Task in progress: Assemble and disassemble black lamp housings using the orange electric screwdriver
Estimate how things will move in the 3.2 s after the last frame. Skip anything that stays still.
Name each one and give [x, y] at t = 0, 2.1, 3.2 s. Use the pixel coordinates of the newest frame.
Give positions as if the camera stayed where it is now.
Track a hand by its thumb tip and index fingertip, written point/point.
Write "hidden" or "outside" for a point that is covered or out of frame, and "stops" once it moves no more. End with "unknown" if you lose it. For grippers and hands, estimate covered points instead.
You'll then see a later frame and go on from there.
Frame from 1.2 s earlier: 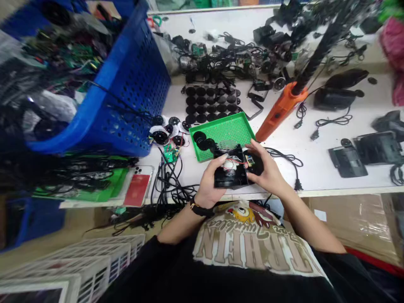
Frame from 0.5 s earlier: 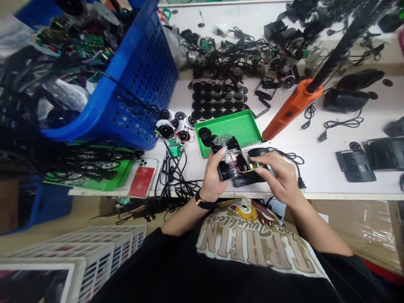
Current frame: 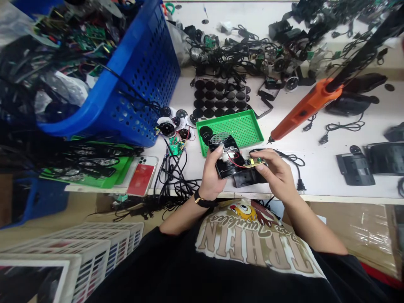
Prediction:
left hand: [225, 145]/[228, 147] [221, 142]/[229, 142] [245, 172]/[219, 140]
right hand: [256, 166]/[250, 156] [243, 174]/[235, 175] [262, 169]/[262, 167]

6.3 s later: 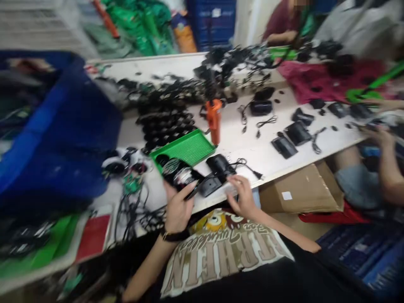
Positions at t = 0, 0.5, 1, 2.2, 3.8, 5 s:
black lamp housing half with LED grille and wiring: hidden [184, 170] hidden [183, 169] [194, 181] [199, 172]
right hand: [228, 195]/[226, 181] [217, 176]/[211, 171] [204, 171]/[200, 172] [206, 172]/[201, 176] [235, 154]/[240, 144] unknown

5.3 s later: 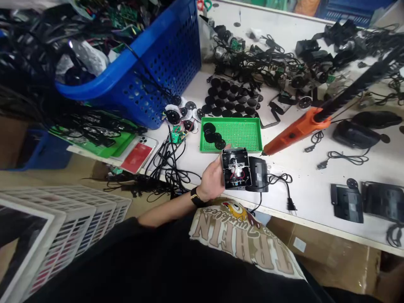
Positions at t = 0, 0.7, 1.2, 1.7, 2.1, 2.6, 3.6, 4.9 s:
black lamp housing half with LED grille and wiring: [236, 168] [232, 172] [229, 168] [228, 165] [228, 164] [227, 164] [230, 166] [230, 165]
black lamp housing cover with bracket: hidden hidden [266, 173] [248, 170] [243, 167] [238, 169] [240, 166] [241, 165]
left hand: [223, 155]/[233, 144] [211, 160]/[228, 147] [208, 166]/[224, 147] [216, 168]/[223, 145] [235, 181]/[219, 145] [235, 180]/[216, 144] [242, 176]/[224, 143] [245, 180]/[224, 144]

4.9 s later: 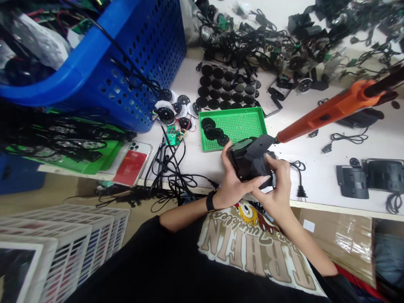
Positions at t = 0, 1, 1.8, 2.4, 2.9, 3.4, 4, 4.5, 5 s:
black lamp housing half with LED grille and wiring: [244, 162] [233, 157] [239, 162] [236, 158] [238, 158] [239, 157] [240, 158] [241, 159] [244, 157]
black lamp housing cover with bracket: [256, 161] [239, 153] [248, 159] [248, 157] [250, 157] [257, 161] [263, 165] [261, 164] [265, 162]
left hand: [266, 176]/[233, 139] [239, 146]/[241, 146] [257, 171]/[225, 139] [255, 170]/[222, 140] [258, 173]/[223, 140] [225, 160]/[226, 141] [234, 165]/[229, 140] stops
right hand: [252, 179]/[264, 157] [249, 176]/[258, 158] [242, 183]/[264, 157] [246, 179]/[263, 154] stops

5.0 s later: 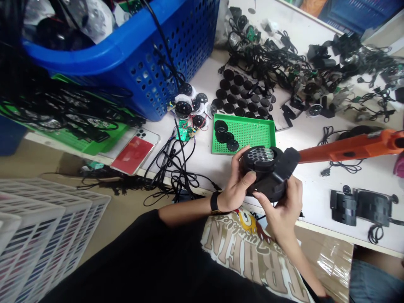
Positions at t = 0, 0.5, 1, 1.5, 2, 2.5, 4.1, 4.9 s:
black lamp housing half with LED grille and wiring: [259, 167] [257, 169] [255, 170] [251, 166] [248, 162] [248, 162] [267, 185] [250, 167]
black lamp housing cover with bracket: [277, 177] [272, 177] [269, 177] [259, 163] [254, 161] [253, 159] [273, 194] [255, 168]
left hand: [251, 173]/[248, 147] [249, 171]/[250, 147] [248, 173]/[247, 147] [260, 157]/[255, 150] [250, 152]/[254, 153] [255, 160]/[252, 157] [270, 212]/[259, 172] [252, 147]/[257, 154]
right hand: [254, 191]/[278, 169] [251, 192]/[277, 167] [250, 191]/[274, 166] [248, 185]/[276, 161] [265, 183]/[275, 177] [262, 184]/[258, 183] [289, 215]/[276, 159] [269, 187]/[280, 167]

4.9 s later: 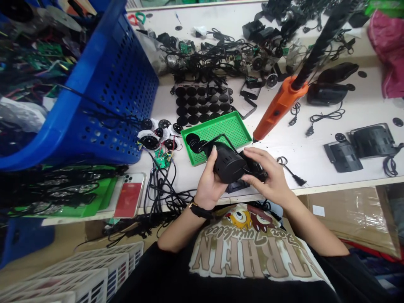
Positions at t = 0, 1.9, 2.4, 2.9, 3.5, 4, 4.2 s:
black lamp housing half with LED grille and wiring: [224, 164] [231, 206] [224, 173] [227, 175] [228, 160] stops
black lamp housing cover with bracket: [229, 162] [247, 205] [229, 170] [233, 172] [233, 155] stops
right hand: [243, 174]/[244, 153] [248, 153]/[231, 173] [226, 179]/[229, 161] [232, 175]/[233, 167] [243, 159]/[240, 147] [242, 172]/[242, 142] [233, 187]/[240, 146]

